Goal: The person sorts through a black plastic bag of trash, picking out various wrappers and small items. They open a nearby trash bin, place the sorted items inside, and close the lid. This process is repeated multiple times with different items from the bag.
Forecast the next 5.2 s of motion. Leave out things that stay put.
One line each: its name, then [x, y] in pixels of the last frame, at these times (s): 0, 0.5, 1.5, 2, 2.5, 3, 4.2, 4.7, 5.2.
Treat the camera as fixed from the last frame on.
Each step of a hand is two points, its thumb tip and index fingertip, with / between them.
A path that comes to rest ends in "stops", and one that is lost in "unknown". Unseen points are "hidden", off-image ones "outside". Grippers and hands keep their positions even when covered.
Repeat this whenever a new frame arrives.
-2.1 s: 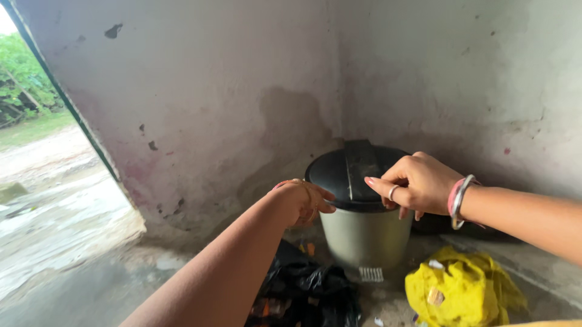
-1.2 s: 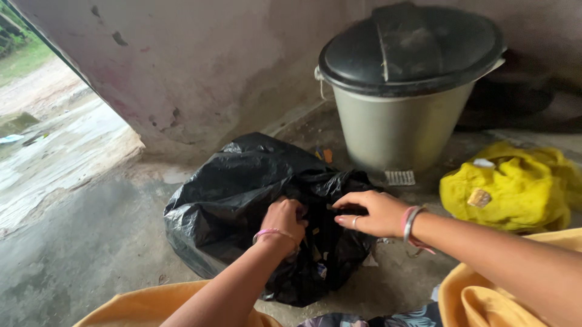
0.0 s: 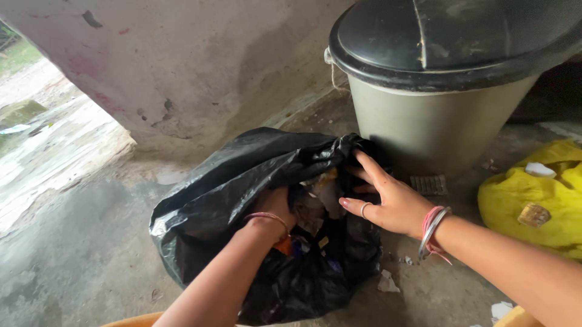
black plastic trash bag: [268, 225] [281, 234] stops
bunch of crumpled wrappers and paper scraps: [323, 180] [356, 199] [384, 232] [388, 234] [391, 226] [395, 224] [376, 248] [385, 236] [382, 257]
left hand: [299, 210]/[285, 171] [336, 223]/[336, 199] [353, 188]/[349, 191] [356, 212]/[362, 205] [331, 231]/[326, 183] [351, 236]/[349, 219] [364, 207]/[342, 201] [336, 214]/[326, 205] [365, 216]/[372, 213]
right hand: [343, 204]/[357, 148] [375, 208]/[370, 166] [424, 206]/[412, 200] [377, 212]/[382, 198] [376, 209]/[384, 199] [383, 206]/[389, 192] [375, 221]/[371, 222] [393, 221]/[385, 212] [365, 214]/[368, 212]

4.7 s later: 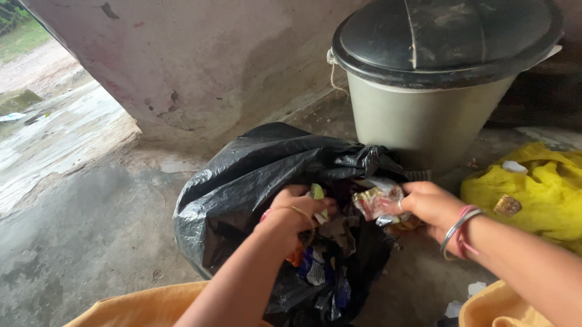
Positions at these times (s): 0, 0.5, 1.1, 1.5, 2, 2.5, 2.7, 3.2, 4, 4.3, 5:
left hand: [331, 200]/[320, 193] [358, 200]/[364, 199] [342, 228]/[335, 209] [326, 228]/[332, 207] [353, 205]/[351, 195] [356, 227]/[363, 200] [365, 222]/[369, 199] [324, 193]/[335, 181] [333, 205]/[335, 188] [345, 204]/[350, 186] [362, 218]/[367, 199]
right hand: [382, 207]/[375, 200] [358, 198]/[360, 199] [360, 204]/[359, 202] [366, 199]/[366, 196] [369, 204]/[364, 200] [362, 188]/[351, 202] [362, 189]/[357, 196] [374, 199]/[366, 197] [371, 200]/[366, 196] [363, 196]/[359, 191] [381, 173]/[362, 207]

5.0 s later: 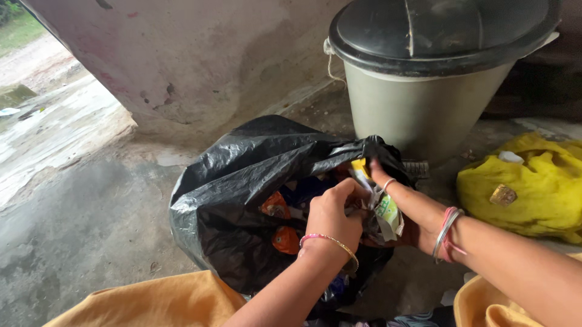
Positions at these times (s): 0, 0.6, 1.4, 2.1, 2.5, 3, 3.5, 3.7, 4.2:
bunch of crumpled wrappers and paper scraps: [378, 204] [374, 210] [370, 218] [386, 212] [357, 169] [323, 35] outside hidden outside
left hand: [358, 212]/[363, 194] [327, 201]/[330, 187] [328, 233]/[331, 221] [332, 191]/[328, 179] [335, 126]/[352, 134] [288, 3]/[299, 4] outside unknown
right hand: [377, 167]/[358, 201] [370, 197]/[362, 197] [367, 208]/[354, 198] [384, 202]/[368, 181] [362, 156]/[347, 138] outside unknown

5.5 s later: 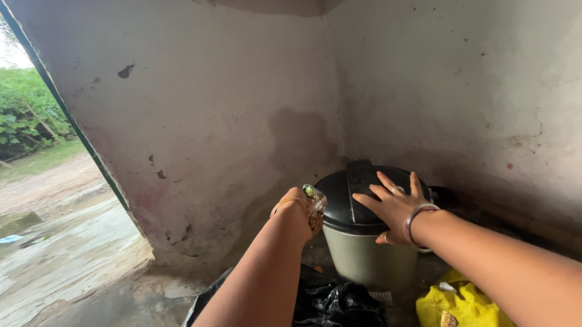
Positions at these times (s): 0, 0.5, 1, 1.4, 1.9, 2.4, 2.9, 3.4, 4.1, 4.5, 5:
black bin lid: [368, 195] [370, 151] [365, 147] [367, 154] [365, 156] [365, 158] [364, 165] [369, 196] stops
black plastic trash bag: [314, 304] [314, 304] [314, 304] [314, 304] [314, 304] [314, 304] [314, 304] [314, 304] [314, 304] outside outside
bunch of crumpled wrappers and paper scraps: [314, 207] [312, 205] [333, 165] [353, 203] [345, 220] [369, 205] [367, 208] hidden hidden hidden hidden
orange snack packet: hidden hidden hidden hidden hidden hidden hidden outside outside outside [275, 313]
left hand: [310, 198]/[313, 203] [302, 189]/[307, 195] [347, 163]/[324, 158] [382, 215]/[366, 200] [381, 249]/[376, 226] [381, 223]/[377, 196] [367, 202]/[352, 173] [334, 241]/[320, 227] [319, 307]/[297, 315] outside/[281, 324] [283, 323]/[282, 305]
right hand: [380, 247]/[358, 196] [390, 149]/[403, 133] [385, 143]/[389, 132] [385, 153]/[388, 138] [384, 156]/[385, 140] [391, 164]/[386, 145] [387, 169]/[385, 150] [390, 222]/[378, 194] [322, 319]/[309, 288] outside/[306, 301] outside/[312, 310]

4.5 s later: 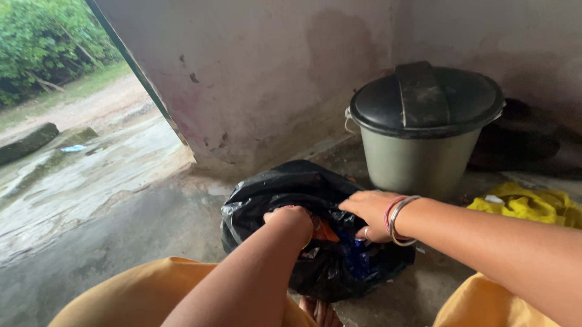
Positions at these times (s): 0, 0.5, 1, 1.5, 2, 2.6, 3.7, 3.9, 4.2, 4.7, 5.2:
black plastic trash bag: [316, 232] [310, 237] [313, 222] [231, 201] stops
orange snack packet: [323, 231] [310, 217] [318, 208] [334, 191] [348, 121] [318, 64] [329, 66] [320, 70] [303, 85] [315, 88] [331, 106]
left hand: [325, 230]/[315, 228] [316, 230]/[316, 216] [311, 222]/[312, 199] [340, 153]/[334, 163] [318, 110]/[316, 112] [335, 107]/[347, 69] [329, 91]/[331, 39] [279, 121]/[265, 117] [261, 67]/[278, 102] [298, 100]/[291, 80] [324, 126]/[327, 81]
right hand: [359, 236]/[342, 205] [363, 241]/[347, 216] [354, 211]/[345, 184] [344, 163]/[353, 140] [354, 119]/[363, 117] [350, 79]/[342, 79] [361, 76]/[365, 83] [360, 79]/[357, 76] [368, 93]/[339, 87] [356, 77]/[354, 79] [361, 92]/[361, 93]

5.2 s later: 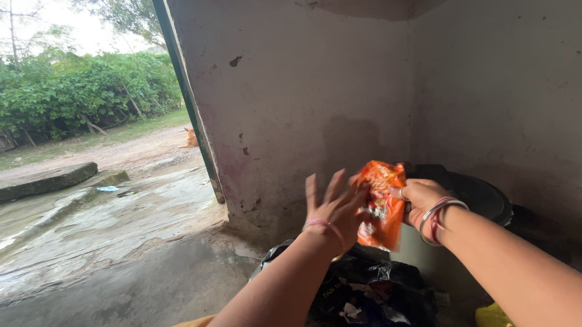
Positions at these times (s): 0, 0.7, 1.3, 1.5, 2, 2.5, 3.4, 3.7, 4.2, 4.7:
orange snack packet: [378, 204] [373, 222] [377, 242] [376, 251] [388, 271] [385, 266] [374, 305] [375, 302] [383, 252] [387, 220]
black and yellow snack wrapper: hidden hidden hidden hidden hidden hidden hidden hidden [335, 271] [334, 231]
left hand: [363, 214]/[368, 179] [332, 238]/[331, 209] [333, 259]/[330, 227] [334, 266]/[328, 257] [332, 311]/[333, 286] [318, 319]/[337, 287] [326, 319]/[330, 287] [322, 311]/[324, 297] [341, 244]/[338, 244] [323, 193]/[327, 199]
right hand: [393, 189]/[393, 190] [387, 203]/[388, 204] [391, 222]/[388, 224] [388, 233]/[383, 232] [392, 257]/[388, 249] [393, 252]/[387, 245] [386, 292]/[379, 281] [383, 296]/[385, 284] [395, 248]/[396, 250] [397, 218]/[398, 217]

